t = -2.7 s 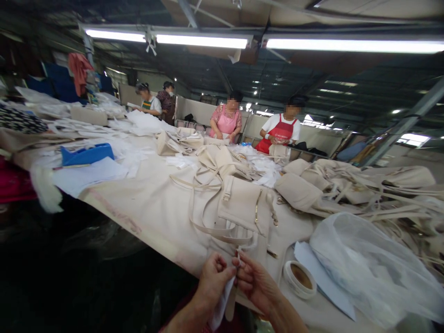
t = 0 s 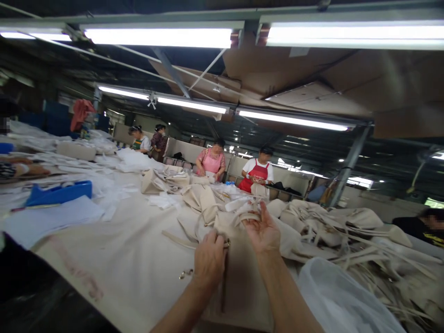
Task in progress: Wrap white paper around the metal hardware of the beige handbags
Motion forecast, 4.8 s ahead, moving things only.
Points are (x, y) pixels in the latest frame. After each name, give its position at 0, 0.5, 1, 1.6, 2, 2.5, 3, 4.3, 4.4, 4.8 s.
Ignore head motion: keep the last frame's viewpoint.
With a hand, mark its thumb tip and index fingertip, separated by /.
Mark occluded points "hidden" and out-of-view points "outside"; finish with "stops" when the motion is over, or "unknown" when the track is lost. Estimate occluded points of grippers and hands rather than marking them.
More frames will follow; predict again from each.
beige handbag with gold front zipper: (239, 268) (242, 273) (231, 258) (238, 255) (239, 258) (238, 261) stops
left hand: (223, 251)/(224, 247) (234, 253)/(234, 258) (231, 240)/(224, 240) (232, 241)/(224, 240) (232, 244)/(224, 241) stops
right hand: (262, 208)/(262, 204) (263, 211)/(263, 205) (253, 215)/(247, 210) (339, 316)/(331, 316) (343, 326)/(331, 316) (349, 314)/(343, 314) (357, 315)/(355, 324) (357, 316)/(351, 316) (349, 320)/(345, 318) (347, 329)/(334, 316)

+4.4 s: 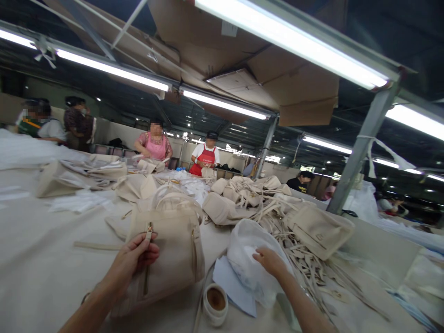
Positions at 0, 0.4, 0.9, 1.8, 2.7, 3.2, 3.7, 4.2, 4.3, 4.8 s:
small white paper piece: hidden hidden hidden (263, 259) (150, 246) (152, 249) (146, 253) (150, 254) (149, 257) (145, 250)
left hand: (158, 238)/(156, 236) (156, 238)/(154, 237) (158, 238)/(154, 237) (157, 237)/(153, 242) (152, 245)/(145, 252) (150, 248)/(146, 256) (148, 249)/(137, 259) (147, 252)/(144, 253) (146, 255)/(143, 254) (147, 248)/(145, 258)

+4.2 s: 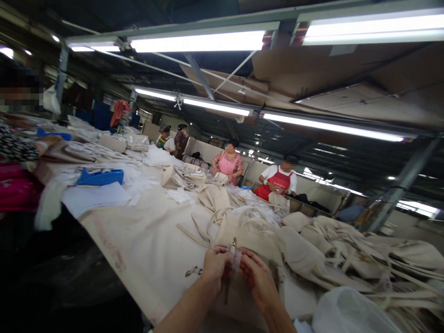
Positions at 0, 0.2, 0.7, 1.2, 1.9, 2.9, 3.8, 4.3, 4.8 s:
beige handbag with gold front zipper: (248, 259) (248, 260) (248, 260) (249, 261) (248, 267) (242, 261) (234, 261) (235, 262) (245, 270)
small white paper piece: (236, 259) (235, 261) (232, 253) (232, 253) (232, 254) (236, 246) (238, 248) (240, 249) (231, 248)
right hand: (239, 254)/(237, 252) (236, 259)/(235, 255) (233, 253)/(236, 251) (233, 250)/(235, 252) (233, 251)/(236, 252) outside outside outside unknown

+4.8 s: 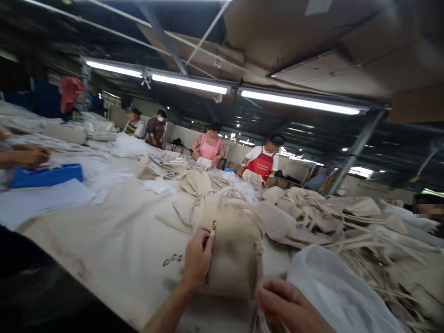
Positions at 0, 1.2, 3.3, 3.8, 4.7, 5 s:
beige handbag with gold front zipper: (229, 250) (229, 245) (209, 213) (220, 186) stops
beige handbag with gold-clasp flap: (279, 224) (279, 224) (279, 224) (245, 229) (178, 240) (177, 236)

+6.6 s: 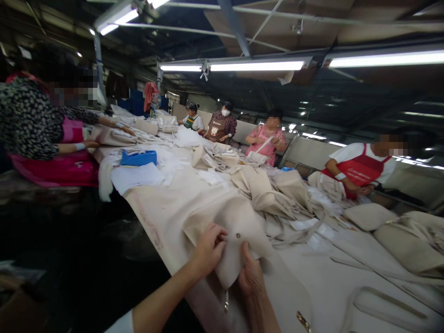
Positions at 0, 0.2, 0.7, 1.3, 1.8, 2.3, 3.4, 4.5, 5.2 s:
beige handbag with gold-clasp flap: (229, 240) (229, 240) (229, 241) (229, 241) (230, 241) (231, 240) (237, 244) stops
left hand: (222, 245)/(228, 240) (235, 241)/(233, 237) (236, 240)/(234, 238) (238, 240)/(235, 237) (239, 240)/(236, 237) (239, 240)/(235, 237) (237, 313)/(229, 319) (237, 299)/(231, 315) (234, 299)/(230, 317)
right hand: (243, 241)/(241, 238) (242, 243)/(241, 238) (242, 244)/(242, 239) (244, 244)/(242, 239) (244, 245)/(243, 239) (244, 245)/(244, 239) (249, 262)/(242, 259) (236, 317)/(234, 320) (228, 284)/(231, 302)

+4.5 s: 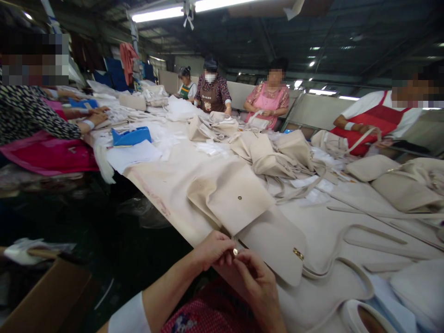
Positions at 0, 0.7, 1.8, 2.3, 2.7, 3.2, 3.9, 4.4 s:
left hand: (239, 245)/(235, 257) (236, 245)/(234, 258) (230, 257)/(227, 258) (229, 256)/(229, 256) (221, 258)/(229, 259) (223, 254)/(225, 258) (223, 252)/(222, 258) (200, 259)/(206, 254)
right hand: (239, 257)/(237, 260) (230, 235)/(234, 247) (230, 237)/(236, 247) (230, 241)/(235, 249) (230, 241)/(235, 251) (230, 241)/(237, 251) (232, 245)/(237, 253) (233, 243)/(230, 252)

